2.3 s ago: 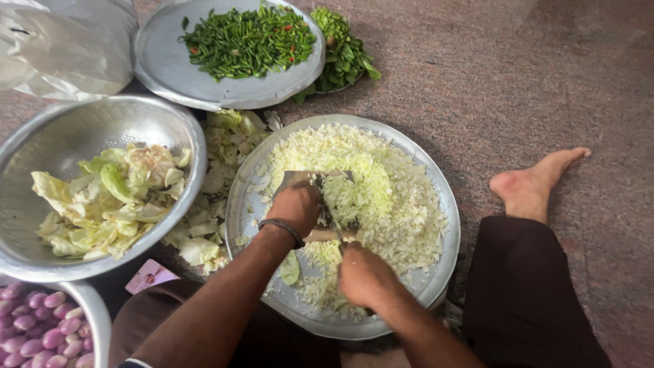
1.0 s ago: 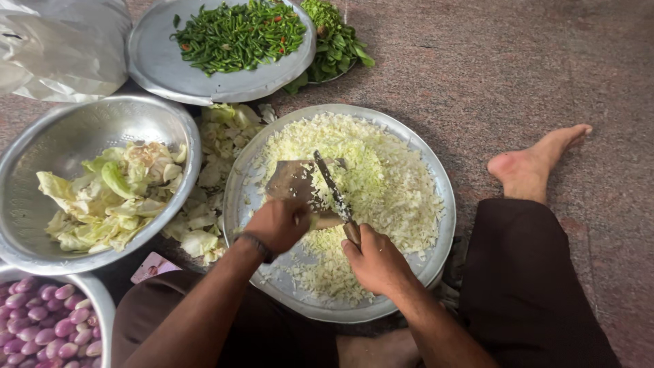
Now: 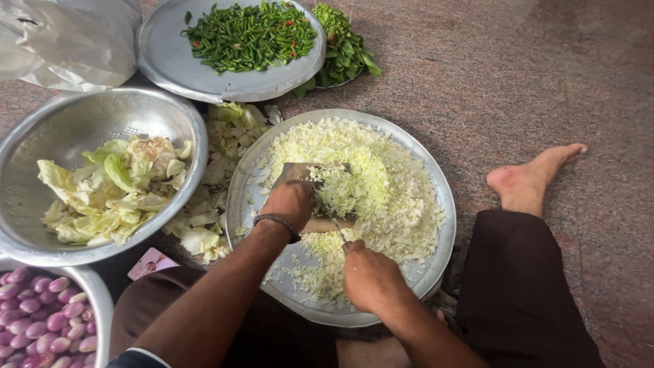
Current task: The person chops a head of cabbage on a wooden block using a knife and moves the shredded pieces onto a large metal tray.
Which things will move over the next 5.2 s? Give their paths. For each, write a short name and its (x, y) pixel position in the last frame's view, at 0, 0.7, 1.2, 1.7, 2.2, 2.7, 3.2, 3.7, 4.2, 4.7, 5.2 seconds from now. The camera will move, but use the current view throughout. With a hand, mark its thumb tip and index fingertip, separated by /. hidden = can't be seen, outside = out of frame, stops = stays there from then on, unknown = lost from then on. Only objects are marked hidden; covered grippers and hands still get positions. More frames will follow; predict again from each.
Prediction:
knife with wooden handle: (336, 227) (332, 230) (337, 223) (339, 233) (334, 225) (361, 200) (377, 179) (369, 200) (434, 194) (425, 206) (417, 210)
shredded cabbage: (353, 187) (353, 187) (353, 187) (353, 187) (353, 187) (367, 173) (381, 175) (381, 175) (394, 191) (386, 183) (386, 192)
left hand: (312, 199)/(308, 200) (307, 200)/(303, 202) (304, 202)/(300, 200) (317, 204)/(312, 202) (309, 201)/(310, 205) (306, 207)/(301, 181) (319, 226)/(310, 189) (324, 243)/(311, 192) (403, 206)/(412, 174) (369, 162)/(373, 145) (306, 153)/(296, 140)
right hand: (357, 270)/(362, 258) (350, 270)/(355, 258) (347, 259)/(358, 253) (349, 269)/(360, 262) (347, 265)/(358, 254) (365, 233)/(374, 235) (387, 208)/(397, 217) (371, 238)/(371, 243) (429, 232)/(424, 242) (424, 242)/(421, 253) (419, 248)/(417, 258)

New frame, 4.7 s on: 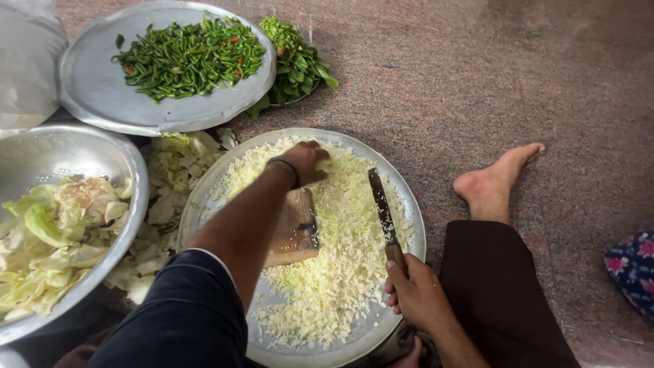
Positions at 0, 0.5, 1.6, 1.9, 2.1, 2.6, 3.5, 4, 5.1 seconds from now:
knife with wooden handle: (386, 223) (379, 228) (358, 224) (374, 217) (337, 236) (309, 259) (298, 261) (288, 250) (294, 258)
small white cabbage piece: hidden hidden hidden (251, 229) (278, 224) stops
left hand: (326, 179)/(329, 158) (258, 174)/(247, 160) (198, 249)/(193, 246) (238, 236)/(237, 232) (268, 228)/(270, 216) (268, 225)/(268, 227) (266, 230)/(264, 227) stops
right hand: (388, 263)/(387, 275) (384, 270)/(383, 281) (370, 266)/(379, 269) (376, 256)/(378, 265) (353, 274)/(362, 273) (332, 299)/(339, 290) (319, 297)/(323, 287) (317, 302)/(321, 290) (310, 300)/(323, 286)

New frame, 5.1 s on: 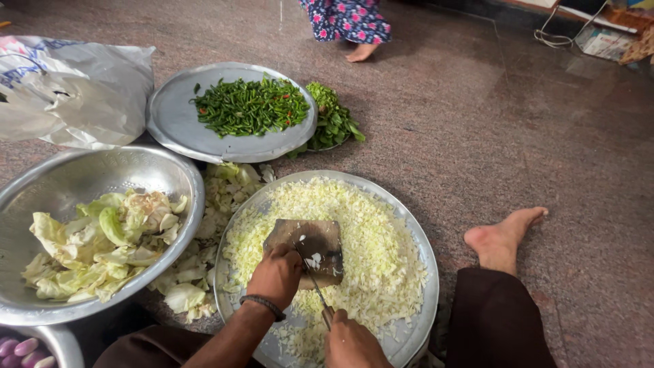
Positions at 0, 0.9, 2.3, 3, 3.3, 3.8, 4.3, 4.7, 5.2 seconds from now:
knife with wooden handle: (319, 293) (339, 280) (324, 276) (411, 244) (433, 256) (357, 271) (345, 295) (338, 272) (351, 273)
small white cabbage piece: (313, 261) (334, 253) hidden hidden hidden hidden hidden hidden hidden
shredded cabbage: (368, 250) (368, 250) (368, 250) (368, 250) (375, 277) (374, 265) (362, 257) stops
left hand: (297, 264)/(298, 265) (275, 248)/(266, 236) (269, 246)/(254, 237) (314, 268)/(310, 245) (402, 287)/(403, 254) (337, 349)/(346, 333) (305, 302)/(303, 278) (289, 286)/(278, 249) (222, 259)/(224, 234)
right hand: (331, 336)/(343, 324) (345, 315)/(354, 315) (341, 314)/(344, 323) (415, 284)/(415, 293) (435, 299)/(433, 307) (374, 317)/(379, 322) (349, 324)/(352, 338) (345, 321)/(350, 328) (364, 319)/(373, 305)

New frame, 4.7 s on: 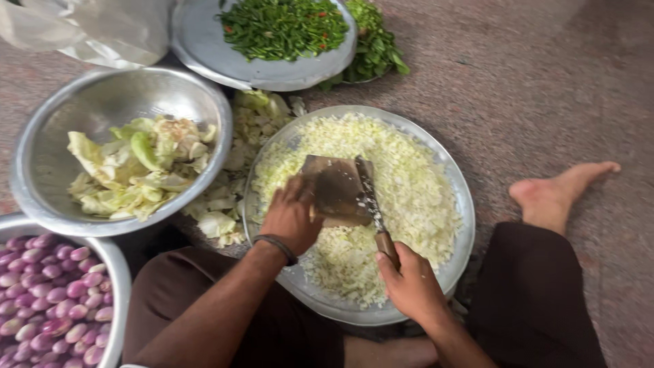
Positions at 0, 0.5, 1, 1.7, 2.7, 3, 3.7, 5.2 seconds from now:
knife with wooden handle: (374, 210) (386, 212) (382, 227) (387, 236) (369, 210) (365, 225) (316, 220) (239, 144)
small head of cabbage: (180, 137) (180, 137) (180, 137) (161, 134) (91, 127) (101, 148) (139, 143) (204, 162)
left hand: (323, 218)/(313, 181) (258, 187)/(259, 162) (116, 161)/(106, 150) (175, 141)/(141, 119) (44, 129)/(83, 115) (50, 140)/(100, 127) (101, 152)/(133, 119) (163, 158)/(195, 137)
right hand: (378, 257)/(382, 264) (396, 257)/(406, 245) (396, 273)/(404, 263) (401, 276)/(408, 265) (383, 256)/(385, 258) (373, 264)/(372, 253) (333, 251)/(326, 246) (211, 162)/(241, 164)

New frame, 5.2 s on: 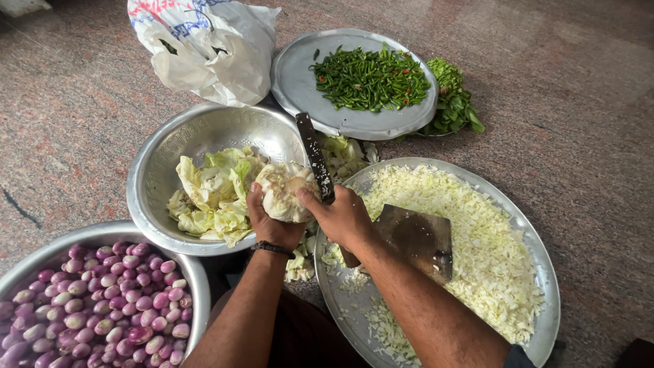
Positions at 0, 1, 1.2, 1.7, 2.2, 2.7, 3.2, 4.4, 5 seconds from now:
knife with wooden handle: (322, 179) (316, 191) (308, 173) (295, 188) (273, 183) (272, 187) (280, 153) (305, 170) (300, 172)
small head of cabbage: (286, 191) (284, 190) (284, 184) (279, 192) (264, 195) (247, 185) (248, 190) (279, 184) (272, 183)
left hand: (254, 184)/(280, 167) (264, 191)/(274, 169) (269, 190)/(265, 159) (245, 180)/(277, 166) (218, 183)/(253, 169) (230, 185)/(227, 170) (204, 198)/(232, 165) (248, 187)/(265, 161) (241, 194)/(252, 163)
right hand: (297, 193)/(317, 197) (298, 194)/(311, 224) (312, 188)/(319, 227) (282, 206)/(297, 214) (281, 184)/(301, 216) (275, 189)/(295, 223) (289, 167)/(307, 179) (290, 197)/(309, 206) (270, 193)/(287, 202)

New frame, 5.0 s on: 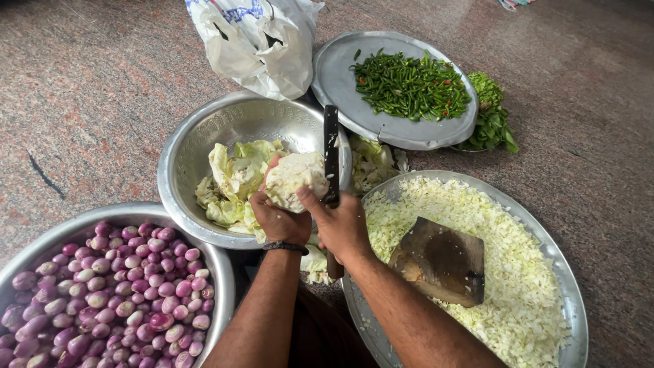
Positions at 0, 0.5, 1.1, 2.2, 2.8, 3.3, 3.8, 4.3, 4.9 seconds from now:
knife with wooden handle: (331, 174) (316, 155) (330, 159) (329, 186) (416, 227) (463, 252) (470, 251) (480, 231) (505, 253)
small head of cabbage: (296, 181) (300, 176) (309, 172) (272, 181) (383, 226) (446, 242) (446, 240) (458, 255) (487, 281)
pale cabbage leaf: hidden hidden hidden hidden hidden hidden hidden (405, 232) (328, 286)
left hand: (264, 189)/(278, 157) (274, 182)/(271, 157) (303, 183)/(299, 160) (233, 191)/(267, 163) (386, 249)/(373, 189) (438, 282)/(425, 239) (417, 253)/(407, 244) (367, 216)/(382, 206) (338, 265)/(320, 252)
right hand: (300, 193)/(311, 202) (323, 175)/(327, 210) (325, 177)/(330, 207) (336, 123)/(320, 181) (409, 235)/(399, 236) (468, 260)/(438, 248) (464, 257)/(445, 242) (513, 264)/(444, 244) (545, 284)/(463, 265)

